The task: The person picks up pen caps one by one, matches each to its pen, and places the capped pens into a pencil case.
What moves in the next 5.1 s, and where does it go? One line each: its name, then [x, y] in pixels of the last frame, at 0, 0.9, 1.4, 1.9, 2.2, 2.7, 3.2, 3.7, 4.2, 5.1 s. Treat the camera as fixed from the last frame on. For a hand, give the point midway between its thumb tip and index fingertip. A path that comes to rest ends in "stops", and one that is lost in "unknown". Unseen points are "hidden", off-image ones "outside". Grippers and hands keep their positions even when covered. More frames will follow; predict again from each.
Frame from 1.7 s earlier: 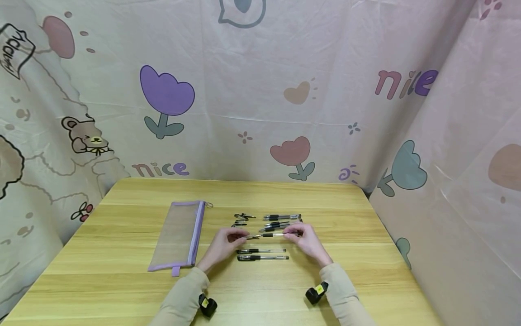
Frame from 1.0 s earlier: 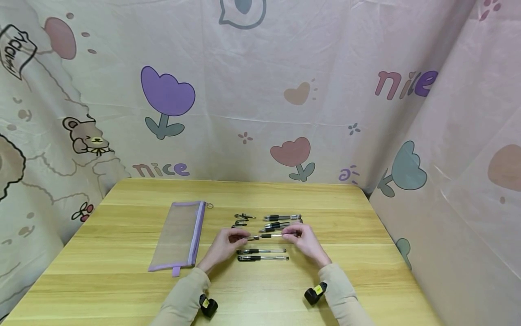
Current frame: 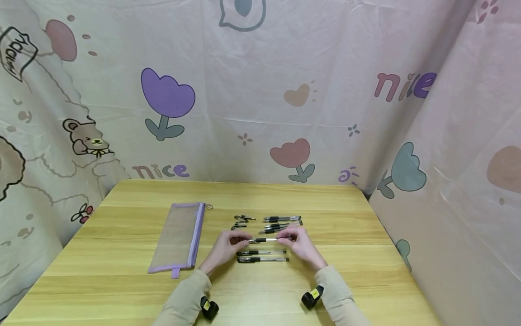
left hand: [245, 243] [244, 243] [244, 243] [240, 246] [239, 248] [239, 248] [238, 248] [238, 247] [236, 240] [235, 241]
right hand: [273, 242] [270, 243] [269, 242] [273, 248] [273, 249] [273, 250] [272, 251] [273, 250] [285, 233] [284, 232]

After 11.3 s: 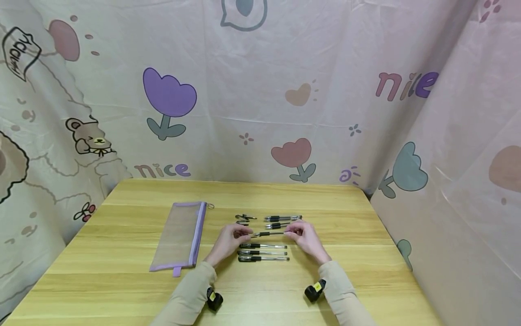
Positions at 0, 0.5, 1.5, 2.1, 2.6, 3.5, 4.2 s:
clear gel pen with black grip: [274, 234] [270, 235] [266, 236] [266, 235] [265, 234] [263, 238] [264, 240]

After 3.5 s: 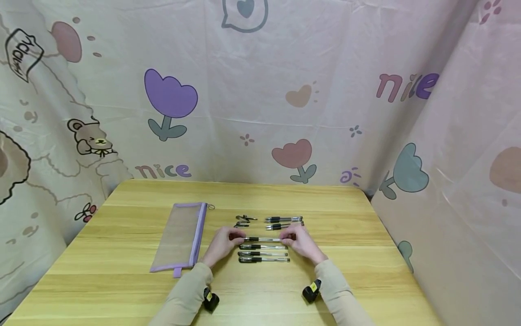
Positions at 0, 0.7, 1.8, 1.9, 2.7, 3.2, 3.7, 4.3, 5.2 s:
left hand: [239, 240] [239, 242] [234, 233] [233, 233] [231, 232] [229, 230] [228, 230] [231, 228] [234, 228]
right hand: [275, 243] [275, 244] [284, 230] [284, 230] [284, 231] stops

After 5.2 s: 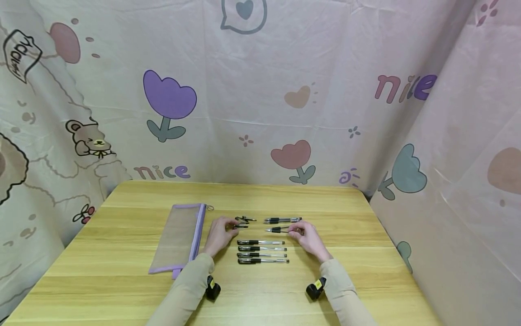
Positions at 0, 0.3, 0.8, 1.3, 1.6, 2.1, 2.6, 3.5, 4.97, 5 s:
clear gel pen with black grip: [284, 230] [284, 230] [285, 230] [285, 230] [285, 230] [283, 229] [279, 230] [275, 231] [268, 233] [268, 233]
pen cap with black clip: [240, 227] [241, 227] [241, 227] [240, 230] [240, 229] [244, 231] [248, 233] stops
left hand: [233, 230] [234, 230] [234, 231] [232, 230] [231, 230] [235, 232] [240, 233] stops
right hand: [284, 235] [284, 235] [284, 235] [284, 234] [284, 234] [282, 234] [278, 234] [274, 234] [268, 235] [268, 235]

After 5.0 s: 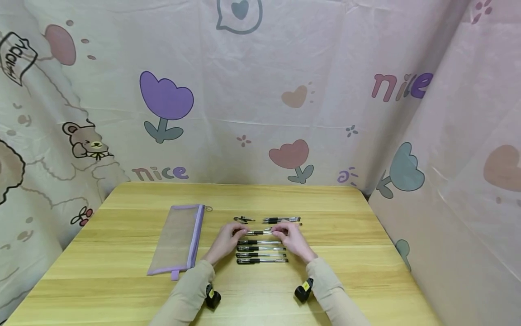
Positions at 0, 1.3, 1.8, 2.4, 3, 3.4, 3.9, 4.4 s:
right hand: [266, 235] [263, 235] [271, 231] [275, 236] [275, 238] [276, 238] [284, 226] [285, 226]

